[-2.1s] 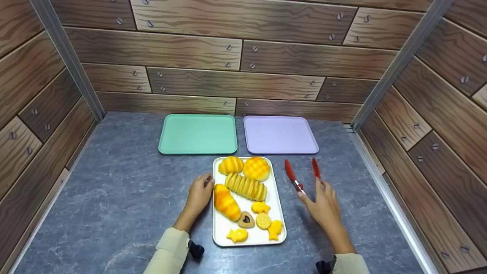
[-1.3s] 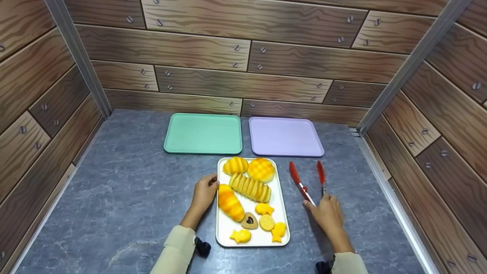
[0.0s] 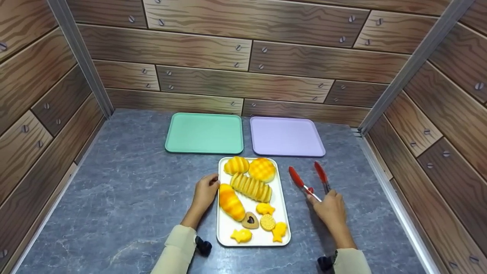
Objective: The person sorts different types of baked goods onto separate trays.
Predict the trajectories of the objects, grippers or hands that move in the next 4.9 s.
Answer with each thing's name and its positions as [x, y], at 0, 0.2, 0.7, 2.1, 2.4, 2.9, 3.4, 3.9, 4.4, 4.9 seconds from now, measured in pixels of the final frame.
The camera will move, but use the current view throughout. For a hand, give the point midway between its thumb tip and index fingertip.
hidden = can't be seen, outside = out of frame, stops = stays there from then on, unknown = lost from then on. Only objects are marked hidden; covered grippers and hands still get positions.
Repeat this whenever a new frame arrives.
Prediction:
red-tipped metal tongs: [314, 187] [314, 187] [312, 185] [287, 199] [287, 199] [286, 199] [288, 198] [291, 196] [286, 184] [280, 170]
long ridged bread loaf: [251, 187] [251, 187] [251, 187] [251, 187] [251, 187] [251, 187] [252, 187] [254, 183] [252, 168] [250, 155]
right hand: [324, 199] [324, 199] [325, 198] [303, 206] [302, 204] [300, 204] [303, 205] [306, 203] [302, 192] [295, 178]

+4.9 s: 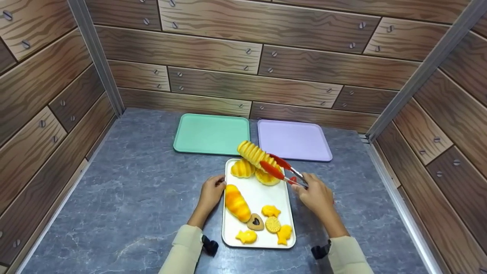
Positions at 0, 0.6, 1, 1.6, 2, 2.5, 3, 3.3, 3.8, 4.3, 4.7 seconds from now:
red-tipped metal tongs: [286, 173] [277, 152] [268, 143] [261, 140] [256, 138] [254, 137] [256, 138] [260, 141] [277, 151] [286, 171] [291, 183]
long ridged bread loaf: [257, 157] [251, 137] [245, 130] [241, 129] [237, 128] stops
right hand: [301, 182] [292, 162] [284, 153] [274, 152] [269, 150] [267, 150] [269, 149] [274, 152] [291, 160] [301, 180] [306, 191]

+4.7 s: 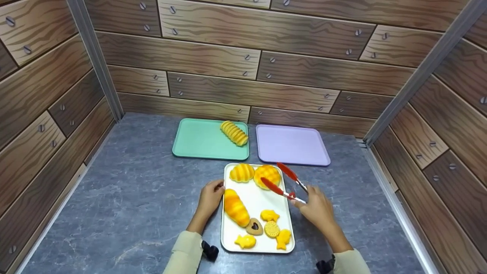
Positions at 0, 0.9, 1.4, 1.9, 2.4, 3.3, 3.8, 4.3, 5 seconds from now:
red-tipped metal tongs: [289, 187] [286, 192] [286, 191] [288, 189] [285, 181] [260, 164] [245, 159] [229, 154] [211, 153]
round crosshatched bun: [267, 177] [267, 177] [267, 177] [269, 174] [265, 166] [243, 149] [228, 145] [214, 143] [196, 144]
right hand: [304, 195] [301, 199] [302, 199] [303, 198] [300, 191] [276, 172] [260, 168] [245, 163] [227, 162]

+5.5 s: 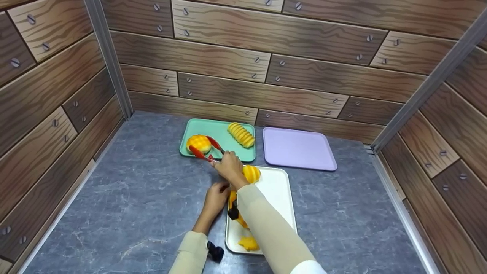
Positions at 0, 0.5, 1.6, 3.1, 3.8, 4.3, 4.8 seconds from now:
red-tipped metal tongs: [212, 153] [210, 154] [233, 161] [273, 190] [271, 188] stops
right hand: [225, 164] [225, 164] [249, 170] [288, 196] [286, 193] stops

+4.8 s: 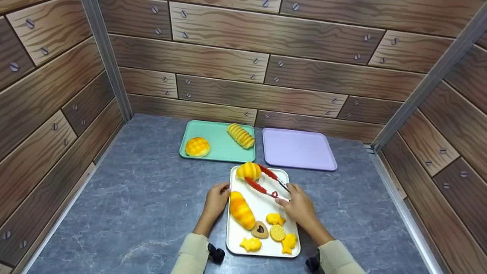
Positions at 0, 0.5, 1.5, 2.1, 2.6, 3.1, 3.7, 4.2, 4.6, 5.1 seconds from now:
red-tipped metal tongs: [272, 186] [268, 177] [249, 163] [240, 161] [241, 161] [251, 166] [268, 192] [273, 213] [266, 223] [264, 226]
small striped oval roll: [249, 172] [245, 162] [229, 151] [221, 150] stops
right hand: [287, 192] [283, 184] [264, 171] [254, 169] [255, 170] [266, 173] [284, 199] [288, 220] [282, 230] [281, 233]

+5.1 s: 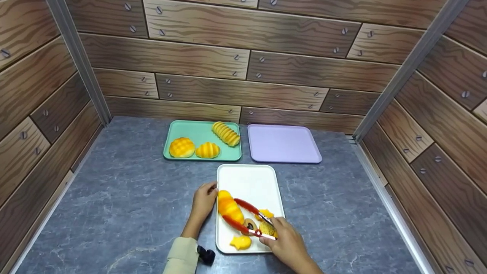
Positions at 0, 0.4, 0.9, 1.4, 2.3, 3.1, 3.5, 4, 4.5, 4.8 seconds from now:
red-tipped metal tongs: [253, 223] [253, 223] [257, 215] [261, 195] [249, 172] [240, 159] [238, 156] [238, 156] [239, 157] [245, 160]
long orange croissant: [230, 209] [230, 208] [234, 200] [238, 180] [231, 161] [223, 150] [221, 146] stops
right hand: [271, 228] [271, 229] [274, 222] [276, 200] [266, 176] [255, 168] [252, 164] [253, 163] [255, 164] [260, 166]

